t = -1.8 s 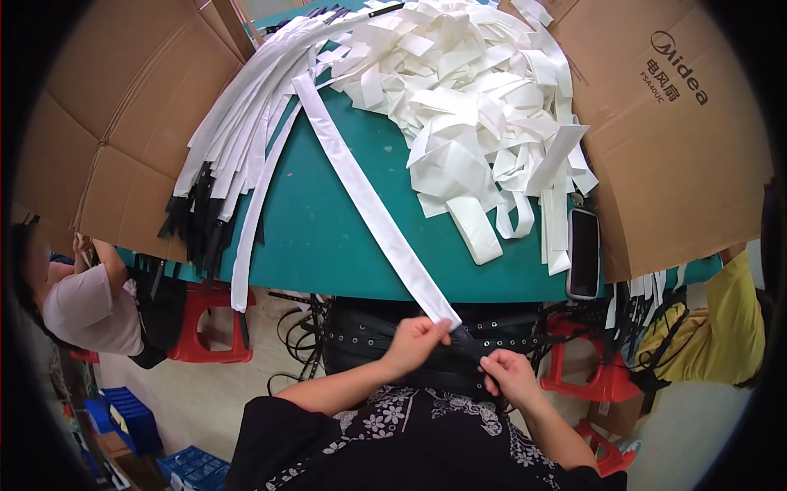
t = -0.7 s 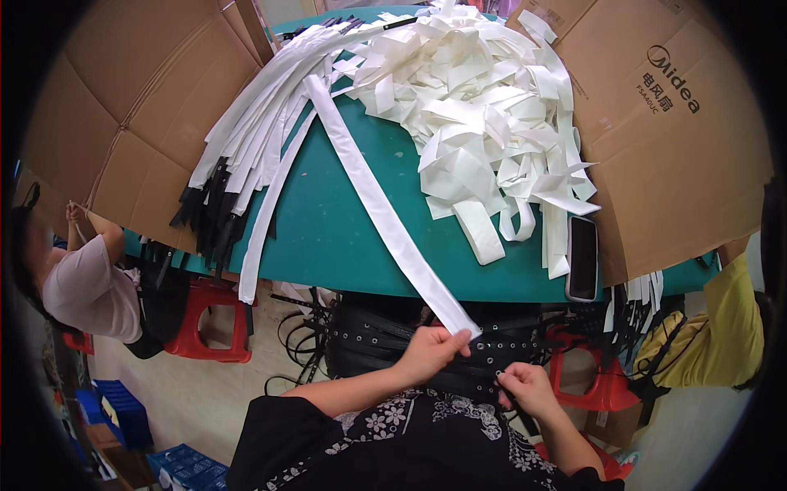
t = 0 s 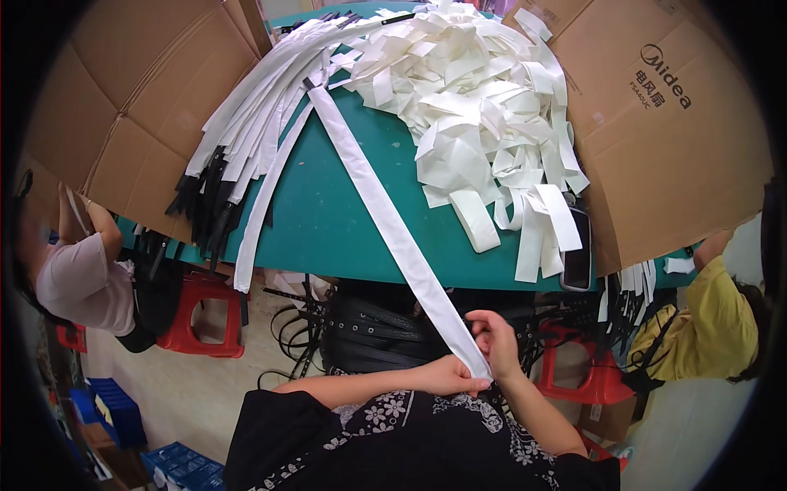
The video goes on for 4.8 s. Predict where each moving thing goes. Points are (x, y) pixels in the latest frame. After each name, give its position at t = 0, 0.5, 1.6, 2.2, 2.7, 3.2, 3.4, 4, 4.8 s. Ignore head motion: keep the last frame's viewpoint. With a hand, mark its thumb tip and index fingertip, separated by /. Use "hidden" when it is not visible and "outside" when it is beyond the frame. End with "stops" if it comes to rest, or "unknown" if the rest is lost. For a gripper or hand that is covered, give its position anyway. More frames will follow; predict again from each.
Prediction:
white belt sleeve: (393, 233) (356, 228) hidden hidden hidden hidden hidden hidden hidden
black belt with eyelets: (309, 83) (304, 68) hidden hidden hidden hidden hidden hidden hidden
white belt sleeve: hidden hidden (468, 107) (382, 68) (358, 88) (337, 120) (333, 123) (333, 119) (324, 126)
black belt with eyelets: hidden hidden hidden hidden hidden hidden hidden (332, 340) (410, 331)
left hand: (487, 381)/(481, 388) (328, 124)/(342, 129) (430, 152)/(429, 142) (358, 73)/(353, 76) (297, 168)/(302, 179) (344, 197)/(345, 204) (343, 186)/(344, 192) (364, 204)/(365, 198) (368, 187)/(368, 204)
right hand: (485, 321)/(470, 321) (392, 329)/(382, 328) (459, 229)/(461, 220) (486, 65)/(483, 62) outside (415, 343)/(409, 337) (378, 325)/(378, 313) (350, 344)/(354, 336) (415, 301)/(404, 299)

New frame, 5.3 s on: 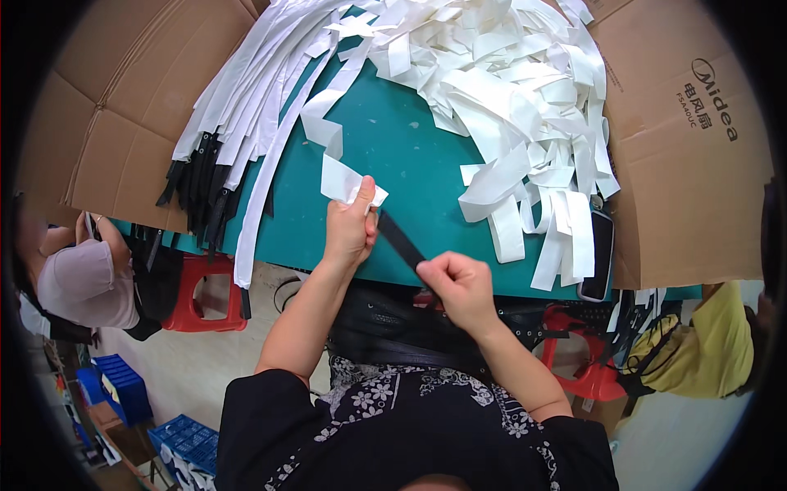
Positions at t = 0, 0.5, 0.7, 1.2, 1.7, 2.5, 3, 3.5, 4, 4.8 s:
white belt sleeve: (318, 108) (317, 111) (316, 112) (316, 115) (317, 117) (314, 153) (361, 173) (365, 167) (405, 192) (405, 200)
black belt with eyelets: (407, 250) (410, 246) (409, 247) (406, 251) (407, 249) (425, 274) (448, 280) (471, 285) (507, 349) (508, 350)
left hand: (367, 176)/(371, 201) (372, 185)/(373, 205) (372, 189)/(372, 205) (365, 192)/(367, 210) (372, 203)/(367, 213) (418, 252)/(395, 282) (460, 287)/(448, 305) (453, 254)/(448, 273) (503, 326)/(499, 333) (500, 321)/(495, 327)
right hand: (418, 275)/(425, 285) (429, 256)/(433, 277) (427, 256)/(433, 277) (426, 259)/(433, 280) (423, 256)/(430, 275) (434, 281)/(444, 292) (463, 252)/(455, 252) (472, 301)/(469, 299) (515, 310)/(496, 303) (519, 365)/(512, 366)

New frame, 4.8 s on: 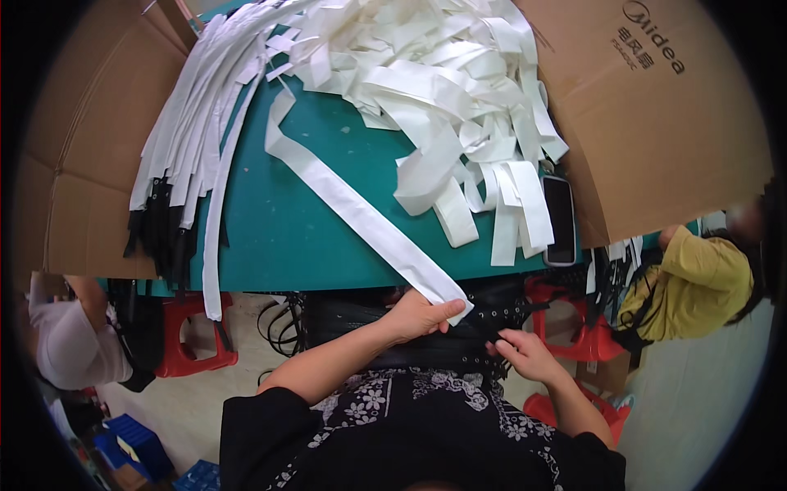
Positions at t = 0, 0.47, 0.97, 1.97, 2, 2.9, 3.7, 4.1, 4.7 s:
white belt sleeve: (347, 204) (362, 208) (360, 201) (365, 212) (364, 211) (354, 192) (338, 190) (346, 193) (365, 219)
black belt with eyelets: (482, 330) (513, 359) (513, 355) (511, 361) (511, 362) (471, 341) (462, 327) (486, 354) (489, 375)
left hand: (465, 303)/(463, 310) (509, 349)/(504, 354) (508, 338)/(502, 345) (517, 357)/(504, 360) (514, 358)/(501, 360) (312, 163)/(311, 186) (434, 301)/(424, 315) (461, 327)/(452, 338) (481, 366)/(475, 370)
right hand: (498, 343)/(493, 346) (517, 370)/(510, 353) (517, 363)/(507, 361) (517, 349)/(508, 342) (512, 349)/(504, 345) (464, 312)/(461, 315) (479, 343)/(474, 345) (500, 366)/(499, 371) (500, 341)/(484, 335)

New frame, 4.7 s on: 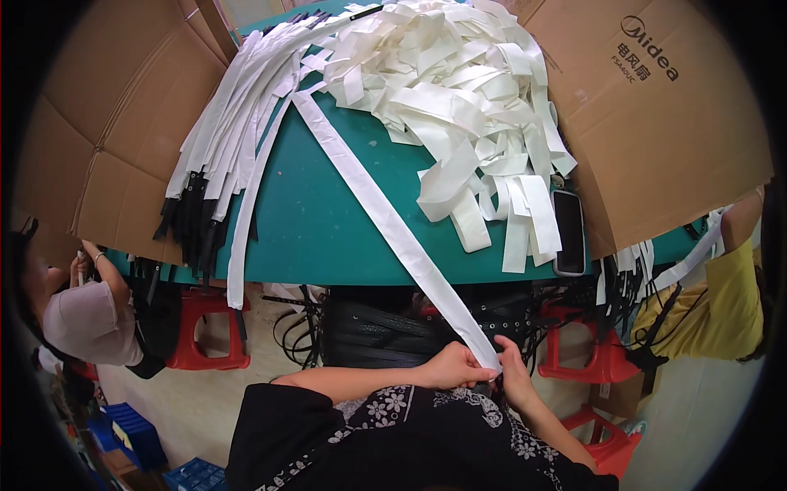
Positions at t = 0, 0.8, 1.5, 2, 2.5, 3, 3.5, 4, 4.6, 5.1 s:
white belt sleeve: (390, 226) (396, 219) (231, 156) (226, 80) hidden hidden hidden hidden hidden hidden
black belt with eyelets: (498, 382) (305, 74) (210, 326) (186, 205) hidden hidden hidden hidden hidden hidden
white belt sleeve: hidden hidden hidden hidden (448, 97) (380, 84) (370, 131) (345, 166) (327, 173) (318, 173)
left hand: (491, 372)/(484, 377) (484, 354)/(483, 348) (224, 245)/(226, 242) (189, 140)/(180, 136) (407, 145)/(406, 150) (391, 126)/(344, 113) (354, 237)/(366, 241) (335, 223)/(336, 231) (334, 224)/(340, 225) (367, 216)/(371, 230)
right hand: (511, 349)/(496, 344) (485, 361)/(476, 349) (269, 27)/(267, 28) (377, 21)/(393, 23) (461, 100)/(466, 96) (383, 35)/(388, 44) (392, 17)/(399, 29) (379, 319)/(382, 313) (373, 339)/(368, 330) (452, 344)/(437, 351)

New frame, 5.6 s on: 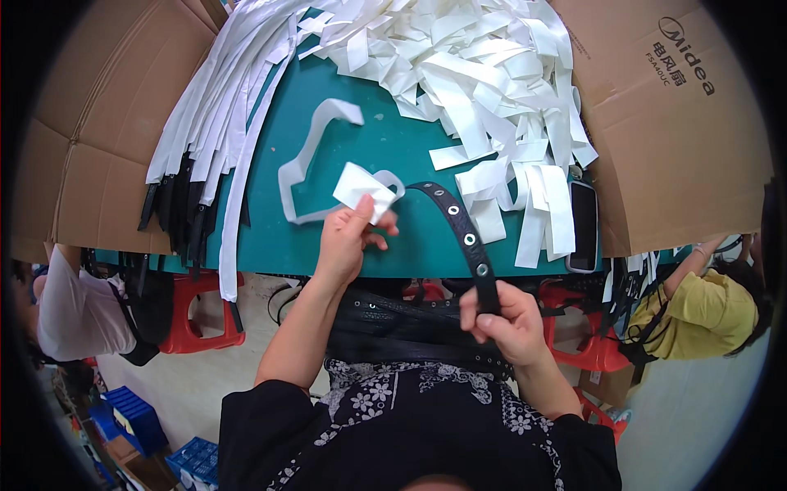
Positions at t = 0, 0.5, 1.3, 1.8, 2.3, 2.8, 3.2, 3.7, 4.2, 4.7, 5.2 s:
white belt sleeve: (290, 190) (298, 248) (345, 178) (345, 177) (346, 176) (352, 174) (353, 181) (369, 196) (360, 231) (336, 164) (375, 137)
black belt with eyelets: (472, 245) (405, 256) (410, 245) (409, 235) (411, 237) (409, 240) (412, 244) (421, 249) (423, 257) (424, 265) (425, 272)
left hand: (371, 193)/(379, 219) (396, 208)/(409, 206) (353, 184)/(358, 196) (360, 187)/(369, 192) (361, 187)/(373, 192) (362, 195)/(381, 211) (361, 195)/(386, 223) (394, 228)/(387, 257) (418, 259)/(417, 243) (255, 28)/(228, 47) (365, 180)/(351, 196)
right hand: (483, 314)/(467, 290) (425, 302)/(419, 289) (428, 271)/(431, 277) (428, 265)/(429, 272) (428, 267)/(429, 273) (431, 264)/(426, 278) (435, 260)/(428, 277) (437, 262)/(436, 267) (467, 284)/(462, 290) (457, 290)/(454, 299) (415, 244)/(406, 241)

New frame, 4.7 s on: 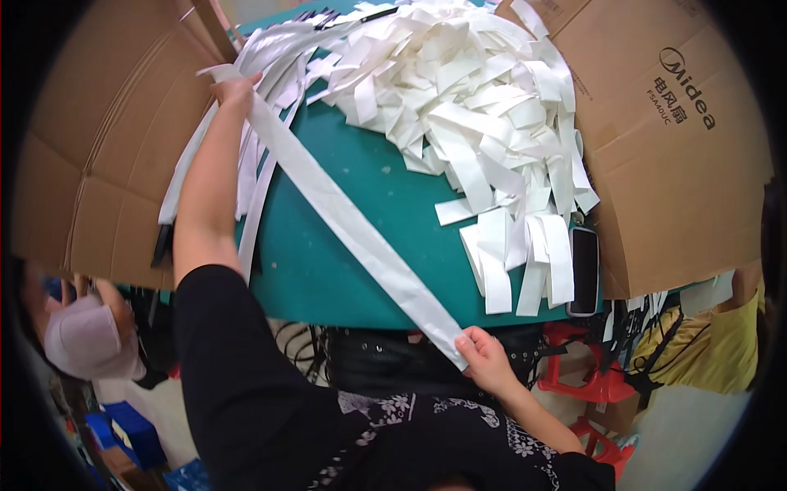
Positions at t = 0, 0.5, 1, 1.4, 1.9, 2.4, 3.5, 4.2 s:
white belt sleeve: (344, 218) (383, 192) (351, 227) (364, 235) (384, 241) (388, 255) (405, 262) (418, 262)
black belt with eyelets: (429, 319) (429, 329) (425, 316) (431, 322) (455, 341) (480, 363) (511, 380) (513, 398)
left hand: (264, 71)/(238, 87) (373, 236)/(359, 249) (397, 271)/(401, 268) (425, 299)/(425, 302) (452, 319)/(450, 319) (478, 347)/(476, 341) (507, 367)/(503, 360) (520, 387)/(519, 373)
right hand: (459, 338)/(456, 346) (419, 297)/(411, 293) (442, 344)/(435, 348) (446, 341)/(444, 319) (455, 356)/(450, 366) (479, 374)/(474, 379) (513, 392)/(509, 399) (514, 399)/(508, 388)

